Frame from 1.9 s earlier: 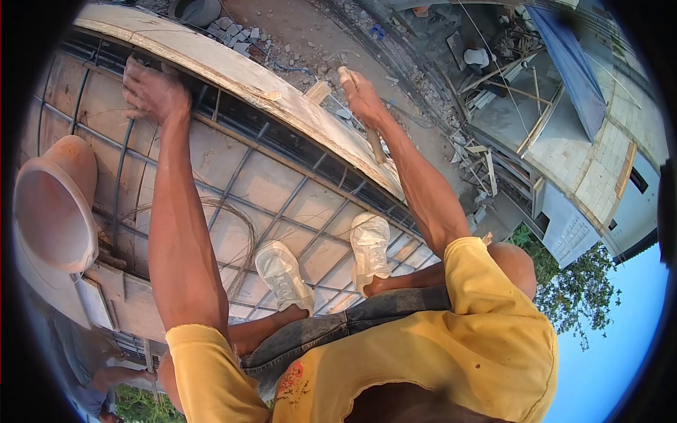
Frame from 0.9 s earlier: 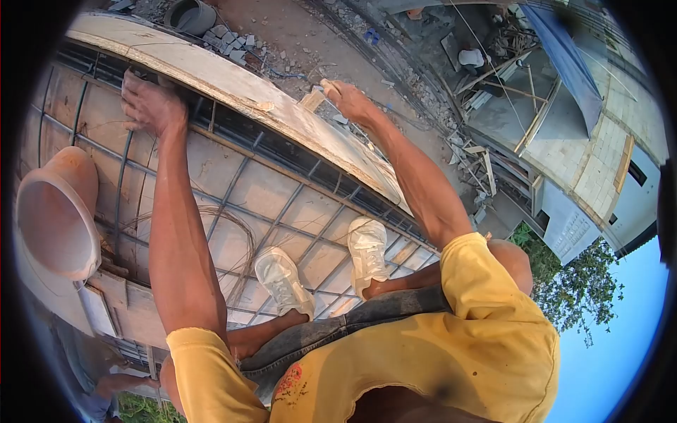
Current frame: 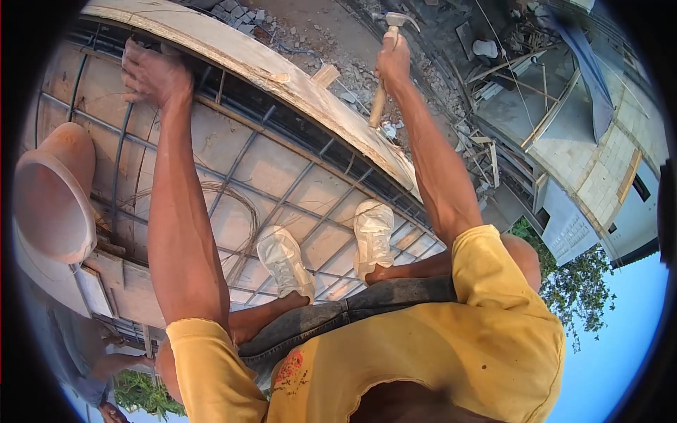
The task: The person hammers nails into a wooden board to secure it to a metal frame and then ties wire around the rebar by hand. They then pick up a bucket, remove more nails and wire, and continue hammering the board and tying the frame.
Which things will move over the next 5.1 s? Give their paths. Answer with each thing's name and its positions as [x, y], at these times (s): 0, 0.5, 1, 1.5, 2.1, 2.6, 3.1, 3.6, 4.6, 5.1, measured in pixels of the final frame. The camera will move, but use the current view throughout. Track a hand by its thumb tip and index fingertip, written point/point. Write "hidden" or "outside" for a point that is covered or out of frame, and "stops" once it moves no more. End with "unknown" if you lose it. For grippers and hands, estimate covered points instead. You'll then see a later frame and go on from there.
claw hammer with wooden handle: [387, 66] [360, 71] [410, 73] [356, 84] [350, 82] [411, 58] [338, 83] [410, 55] [346, 223] [338, 238]
left hand: [165, 41]/[131, 42] [163, 34]/[126, 37] [166, 39]/[130, 40] [166, 40]/[129, 41] [169, 37]/[129, 41] [167, 41]/[129, 43] [169, 38]/[130, 40] [168, 39]/[129, 41] [194, 331]/[149, 262] [209, 332]/[200, 307]
right hand: [380, 36]/[378, 41] [348, 60]/[353, 56] [400, 42]/[398, 46] [367, 81]/[366, 78] [356, 79]/[358, 68] [404, 46]/[400, 41] [340, 79]/[342, 68] [412, 63]/[414, 52] [367, 242]/[351, 239] [363, 261]/[346, 254]

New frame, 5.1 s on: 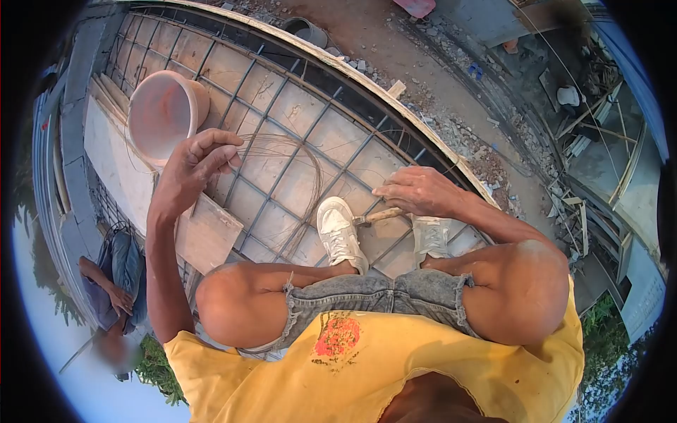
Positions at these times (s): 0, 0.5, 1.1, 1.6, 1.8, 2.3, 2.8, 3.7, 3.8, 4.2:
claw hammer with wooden handle: [389, 214] [398, 196] stops
coil of thin tie wire: [284, 163] [284, 163] [284, 163] [284, 163] [280, 149] [206, 203] [174, 243] [73, 255] [97, 217] [77, 294]
single length of tie wire: hidden hidden hidden hidden hidden hidden [286, 85] [546, 4] [558, 11] hidden
left hand: [235, 153]/[240, 144] [300, 110]/[315, 90] [301, 177]/[287, 172] [340, 178]/[305, 158] [330, 177]/[324, 170] [210, 193]/[221, 187] [182, 250]/[194, 262] [74, 256]/[63, 267] [84, 212]/[69, 217] unknown
right hand: [398, 210]/[380, 193] [345, 155]/[332, 154] [405, 278]/[390, 248] [430, 344]/[407, 304] [434, 345]/[406, 300] [310, 151]/[298, 91] [348, 35]/[353, 59] unknown

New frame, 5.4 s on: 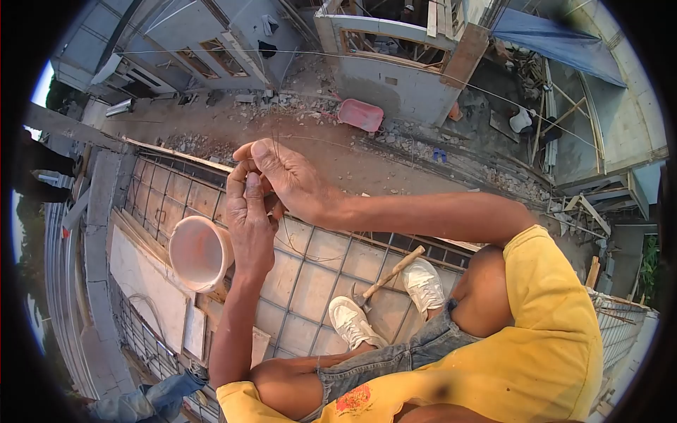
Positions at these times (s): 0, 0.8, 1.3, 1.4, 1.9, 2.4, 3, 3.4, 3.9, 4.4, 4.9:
single length of tie wire: [277, 180] [258, 160] [253, 175] [257, 168] [247, 177] [247, 191] [238, 107] [260, 146] [282, 215] [293, 154] [256, 203]
left hand: [252, 172]/[263, 161] [232, 181]/[235, 171] [225, 190]/[252, 201] [214, 189]/[251, 190] [230, 189]/[246, 185] [219, 181]/[226, 180] [187, 181]/[195, 171] [199, 196]/[199, 179] [217, 215]/[220, 202] [230, 232]/[230, 213] [157, 245]/[155, 237]
right hand: [259, 142]/[241, 161] [294, 88]/[255, 111] [291, 93]/[252, 127] [288, 99]/[250, 138] [267, 126]/[239, 161] [264, 204]/[272, 190] [323, 70]/[296, 60] [346, 112]/[350, 105] [343, 151]/[347, 152] [362, 87]/[359, 92] [380, 172]/[379, 169]

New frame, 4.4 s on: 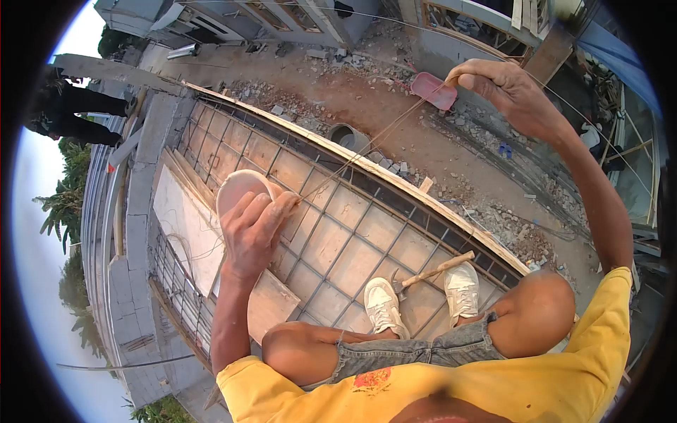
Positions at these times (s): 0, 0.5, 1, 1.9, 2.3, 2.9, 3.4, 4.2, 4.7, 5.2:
single length of tie wire: [372, 142] [320, 180] [325, 257] [401, 150] [408, 173] [401, 176] stops
left hand: [286, 208]/[291, 191] [204, 204]/[203, 196] [218, 235]/[217, 228] [385, 162]/[381, 149] [389, 177]/[386, 169] [387, 173]/[383, 170] stops
right hand: [464, 84]/[456, 86] [458, 174]/[456, 170] [430, 282]/[430, 276] [420, 149]/[421, 148] [425, 175]/[427, 174] [420, 185]/[419, 186] [411, 177]/[410, 177] [414, 182]/[415, 182] [410, 179]/[412, 179] [418, 188]/[420, 189]

